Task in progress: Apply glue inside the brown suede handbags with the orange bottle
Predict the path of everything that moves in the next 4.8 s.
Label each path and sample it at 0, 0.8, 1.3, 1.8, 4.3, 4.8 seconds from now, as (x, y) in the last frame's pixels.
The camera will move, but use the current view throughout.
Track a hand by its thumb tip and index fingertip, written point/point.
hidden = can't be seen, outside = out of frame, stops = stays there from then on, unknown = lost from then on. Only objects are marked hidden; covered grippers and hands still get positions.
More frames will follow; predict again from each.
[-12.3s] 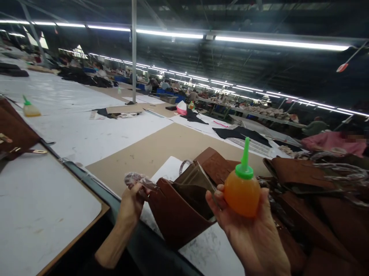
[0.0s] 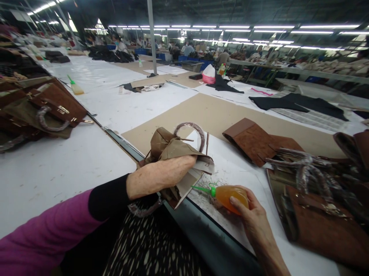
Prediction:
orange glue bottle with green nozzle: (231, 198) (225, 212) (221, 220) (224, 219) hidden (360, 214)
brown suede handbag with wrapped handles: (178, 169) (177, 170) (175, 170) (176, 169) (188, 144) (197, 157)
right hand: (232, 195)/(234, 188) (225, 210)/(227, 199) (222, 217)/(224, 205) (226, 214)/(224, 206) unknown

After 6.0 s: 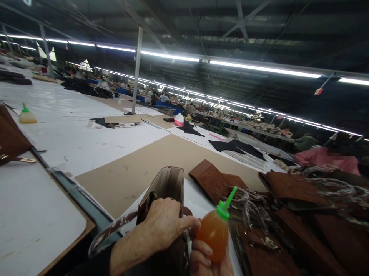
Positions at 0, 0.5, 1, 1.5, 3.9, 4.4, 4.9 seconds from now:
orange glue bottle with green nozzle: (213, 232) (234, 228) (260, 223) (237, 201) (245, 212) (243, 219) (242, 225)
brown suede handbag with wrapped handles: (164, 219) (166, 220) (172, 220) (175, 218) hidden (169, 211) (141, 240)
left hand: (200, 220)/(186, 225) (176, 220)/(174, 225) (158, 226)/(166, 228) (167, 203)/(157, 214) unknown

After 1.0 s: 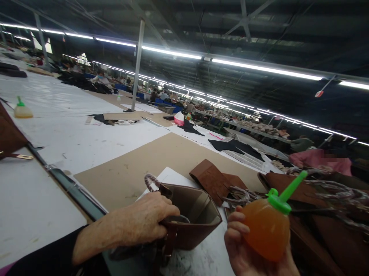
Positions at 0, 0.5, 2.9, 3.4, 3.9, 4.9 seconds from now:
orange glue bottle with green nozzle: (267, 227) (242, 204) (251, 216) (248, 222) (246, 227) (235, 226)
brown suede handbag with wrapped handles: (176, 222) (179, 220) hidden (174, 213) (144, 241) (145, 254)
left hand: (163, 229)/(170, 230) (172, 205)/(161, 216) unknown
right hand: (275, 218)/(245, 208) (260, 197)/(237, 194) (268, 211)/(245, 208) unknown

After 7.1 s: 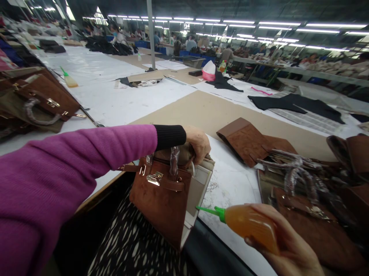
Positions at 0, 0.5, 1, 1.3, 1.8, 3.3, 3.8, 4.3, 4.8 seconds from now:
orange glue bottle with green nozzle: (249, 225) (248, 230) (244, 192) (232, 175) (224, 164) (221, 176) (223, 181) (220, 185) (218, 194)
brown suede handbag with wrapped handles: (170, 195) (171, 195) (168, 166) (166, 153) (165, 150) (162, 168) stops
right hand: (247, 232)/(252, 211) (246, 239)/(250, 212) (245, 192)/(249, 179) (230, 175)/(239, 166) (220, 164)/(229, 156) (220, 175)/(226, 168) (222, 178)/(226, 172) (220, 183)/(223, 176) (218, 193)/(220, 182)

